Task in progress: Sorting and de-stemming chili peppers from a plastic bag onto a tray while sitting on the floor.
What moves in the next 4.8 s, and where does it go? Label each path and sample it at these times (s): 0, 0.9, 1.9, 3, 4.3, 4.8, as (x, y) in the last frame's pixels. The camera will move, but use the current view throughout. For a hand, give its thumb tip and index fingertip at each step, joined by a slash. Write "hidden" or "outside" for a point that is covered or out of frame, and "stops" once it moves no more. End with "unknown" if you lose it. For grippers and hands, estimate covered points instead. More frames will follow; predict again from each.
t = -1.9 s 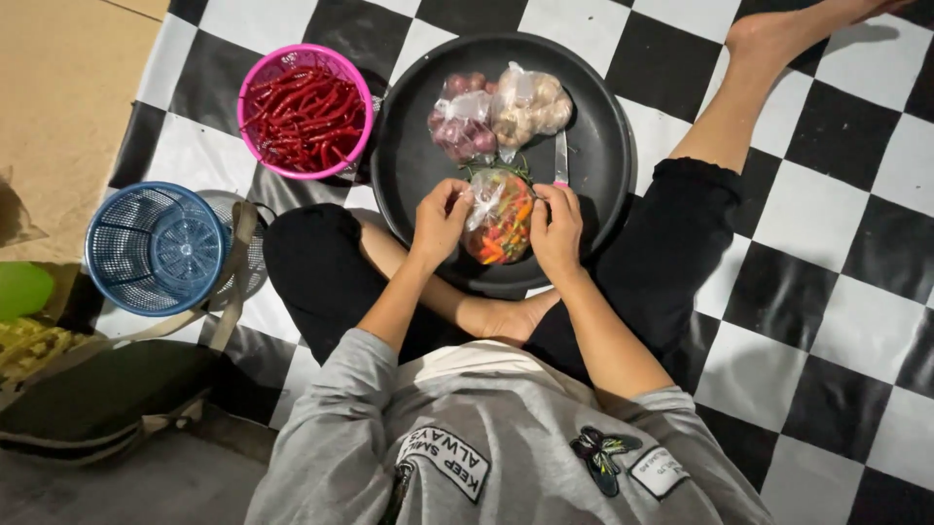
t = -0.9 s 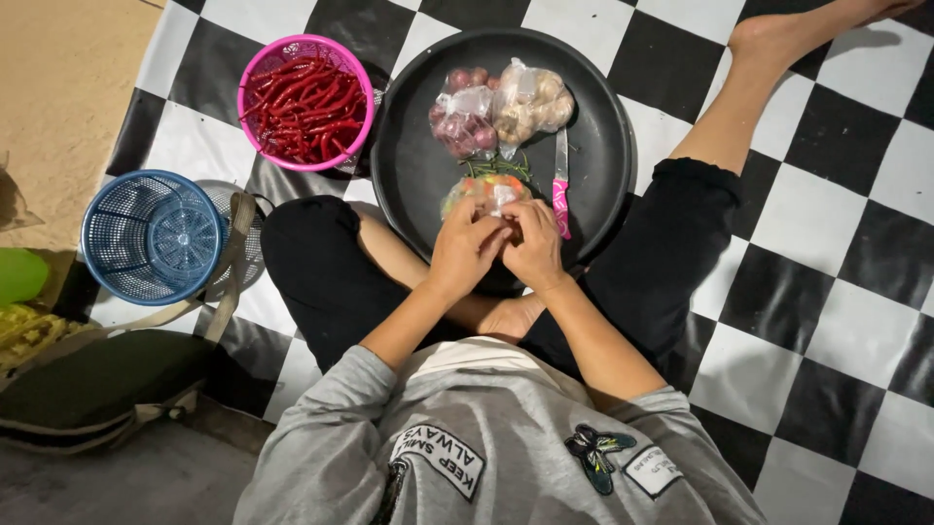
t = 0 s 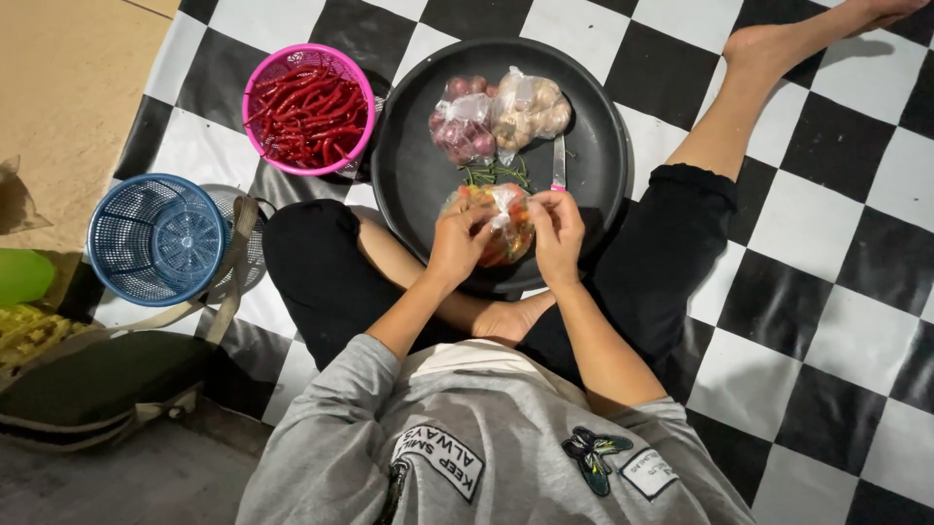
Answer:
right hand: (532, 204)/(531, 203) (504, 221)/(502, 217) (511, 218)/(511, 212) (504, 224)/(506, 224) (497, 220)/(498, 218) (498, 219)/(498, 222)

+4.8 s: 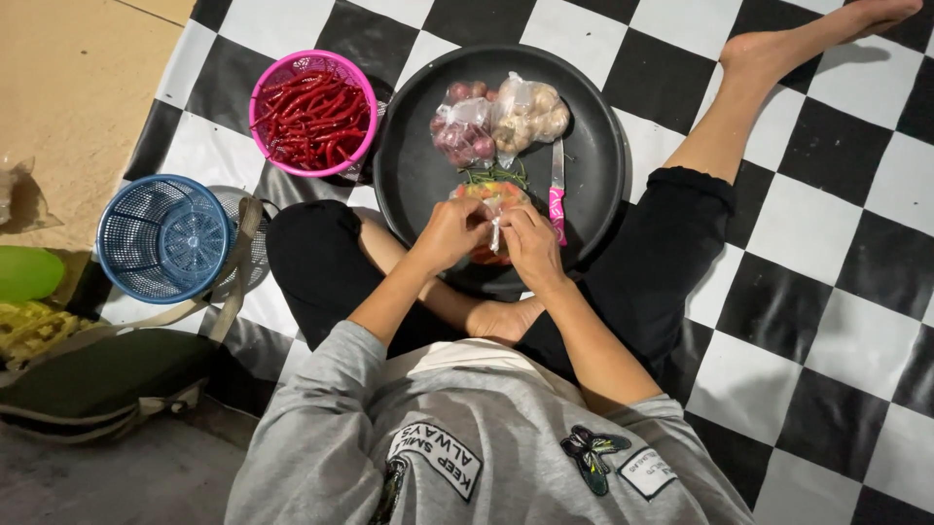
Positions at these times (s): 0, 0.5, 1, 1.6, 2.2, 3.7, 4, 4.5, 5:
left hand: (487, 230)/(487, 221) (484, 211)/(487, 207) (453, 145)/(462, 134) (486, 223)/(494, 213) (470, 197)/(467, 189) (492, 204)/(503, 194) (495, 229)/(507, 199) (462, 184)/(472, 168) (352, 114)/(387, 111)

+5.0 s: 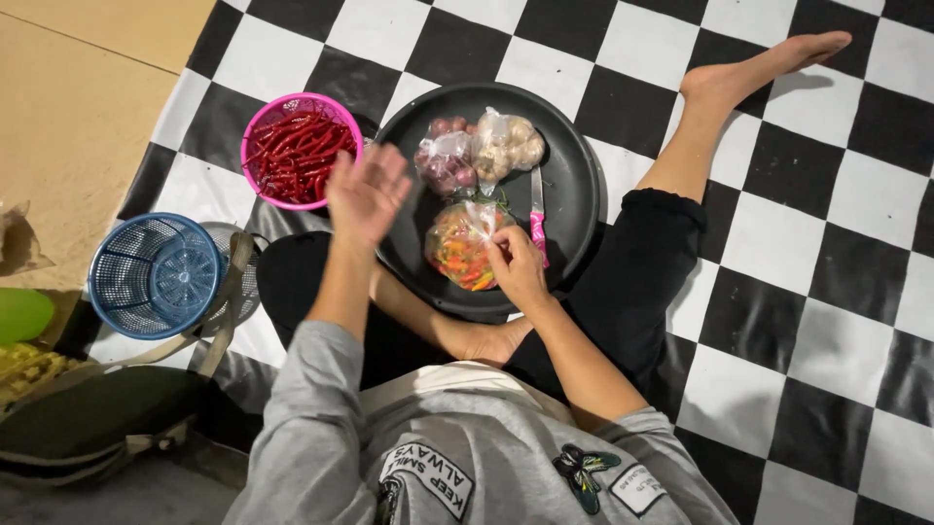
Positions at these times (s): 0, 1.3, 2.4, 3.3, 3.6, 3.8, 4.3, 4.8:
clear plastic chili bag: (467, 242) (467, 243) (473, 245) (480, 237) (493, 233) (491, 239) (504, 229) (494, 190)
heap of small orange and yellow chilies: (464, 254) (465, 253) (463, 267) (471, 242) (484, 247) (484, 243) (486, 234) (435, 264)
left hand: (340, 151)/(373, 147) (438, 138)/(442, 138) (423, 211)/(422, 192) (439, 246)/(435, 199) (454, 207)/(438, 179) (470, 240)/(454, 204) (467, 203)/(478, 194) (463, 152)/(471, 132)
right hand: (487, 244)/(494, 239) (491, 240)/(494, 236) (521, 235)/(522, 240) (527, 258)/(527, 251) (544, 227)/(544, 221) (544, 233)/(543, 226) (554, 226)/(553, 224) (562, 180)/(560, 183)

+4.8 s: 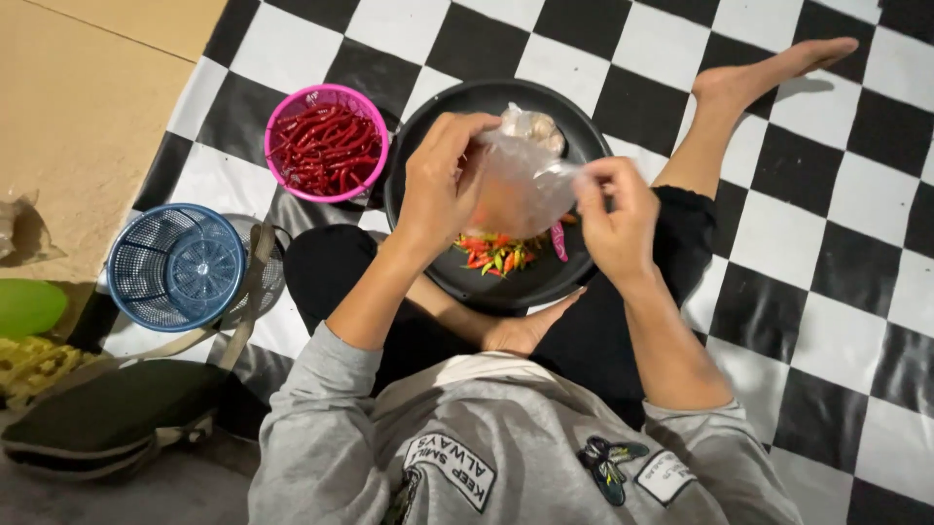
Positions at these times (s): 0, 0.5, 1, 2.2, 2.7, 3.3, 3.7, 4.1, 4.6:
clear plastic chili bag: (518, 182) (522, 166) (564, 170) (496, 186) (486, 199) (490, 189) (481, 229) (465, 239) (477, 272)
pink basket of red chilies: (327, 143) (323, 140) (331, 107) (330, 93) stops
heap of small orange and yellow chilies: (499, 245) (481, 204) stops
left hand: (490, 144)/(501, 124) (367, 184)/(359, 186) (337, 148)/(340, 150) (410, 183)/(454, 192) (462, 201)/(436, 169) (444, 158)/(432, 151) (446, 238)/(435, 248) (433, 218)/(424, 233) (407, 235)/(414, 255)
right hand: (583, 173)/(582, 177) (597, 163)/(595, 158) (647, 149)/(653, 149) (489, 287)/(491, 285) (517, 239)/(527, 217) (517, 188)/(536, 209) (509, 252)/(511, 242) (494, 255)/(523, 205) (540, 239)/(533, 242)

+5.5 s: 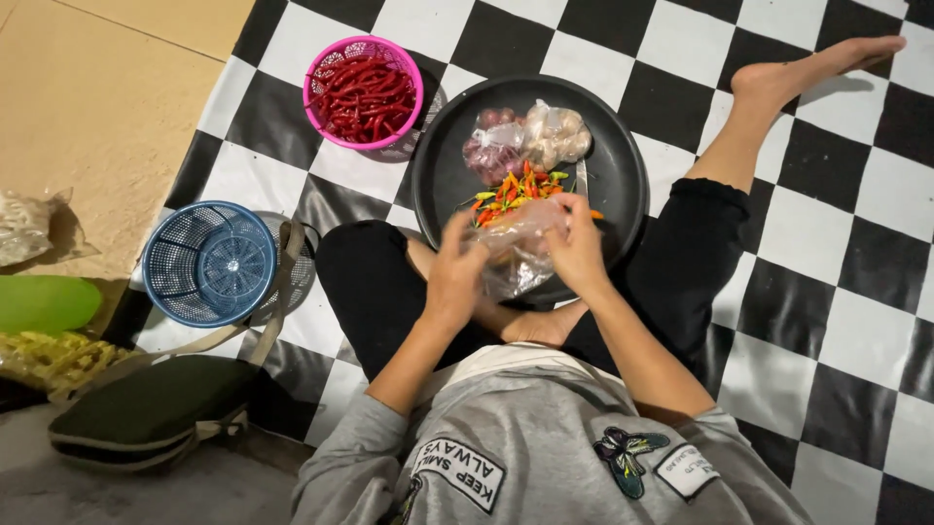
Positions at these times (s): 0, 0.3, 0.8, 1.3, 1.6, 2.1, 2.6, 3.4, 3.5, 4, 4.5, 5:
clear plastic chili bag: (517, 248) (507, 251) (508, 214) (402, 183) (375, 184) (361, 179) (350, 181) (369, 186) stops
left hand: (480, 248)/(471, 216) (498, 243)/(478, 211) (469, 244)/(471, 206) (366, 220)/(355, 167) (358, 216)/(326, 162) (360, 203)/(319, 164) (413, 208)/(402, 193) (490, 244)/(486, 240) (491, 242)/(485, 240) (511, 219)/(517, 210) (511, 240)/(507, 236) (522, 245)/(521, 232)
right hand: (544, 231)/(551, 200) (528, 254)/(538, 210) (481, 255)/(471, 245) (458, 252)/(448, 243) (487, 275)/(478, 270) (494, 276)/(487, 270) (514, 248)/(518, 221) (543, 229)/(542, 221) (532, 229)/(530, 222) (526, 252)/(532, 242) (543, 232)/(540, 225) (536, 238)/(534, 236)

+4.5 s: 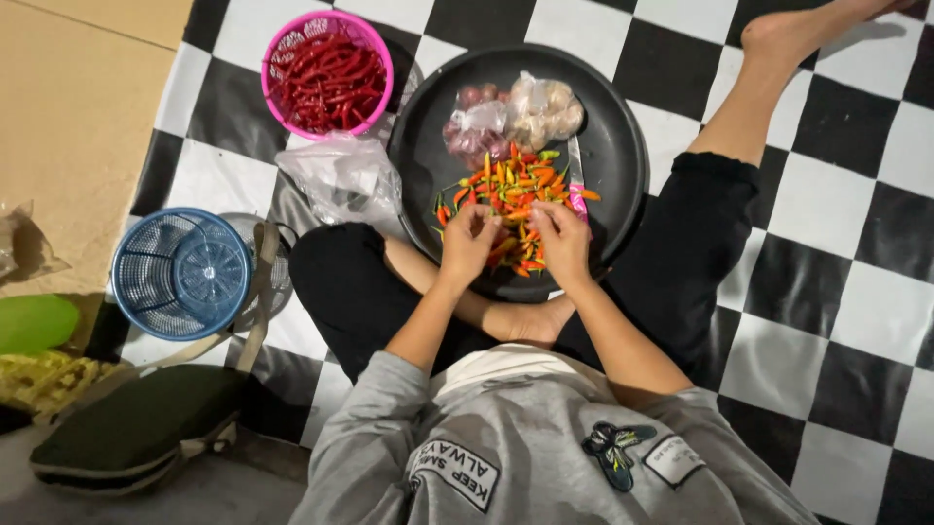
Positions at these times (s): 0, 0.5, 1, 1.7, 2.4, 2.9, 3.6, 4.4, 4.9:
pair of small orange chilies: hidden (503, 227) (503, 229) (512, 238) (354, 200) stops
small yellow-green chili: hidden hidden hidden hidden hidden hidden (508, 212) (483, 208) (503, 223)
left hand: (503, 223)/(499, 220) (514, 228)/(513, 215) (512, 230)/(512, 219) (509, 249)/(519, 233) (424, 181)/(415, 174) (509, 228)/(510, 220) (498, 211)/(500, 203) (486, 210)/(489, 208) (491, 210)/(492, 206)
right hand: (536, 215)/(533, 207) (530, 220)/(528, 218) (535, 216)/(536, 201) (525, 235)/(521, 232) (557, 208)/(559, 197) (552, 212)/(549, 203) (516, 223)/(517, 213) (550, 210)/(552, 214) (514, 231)/(513, 228)

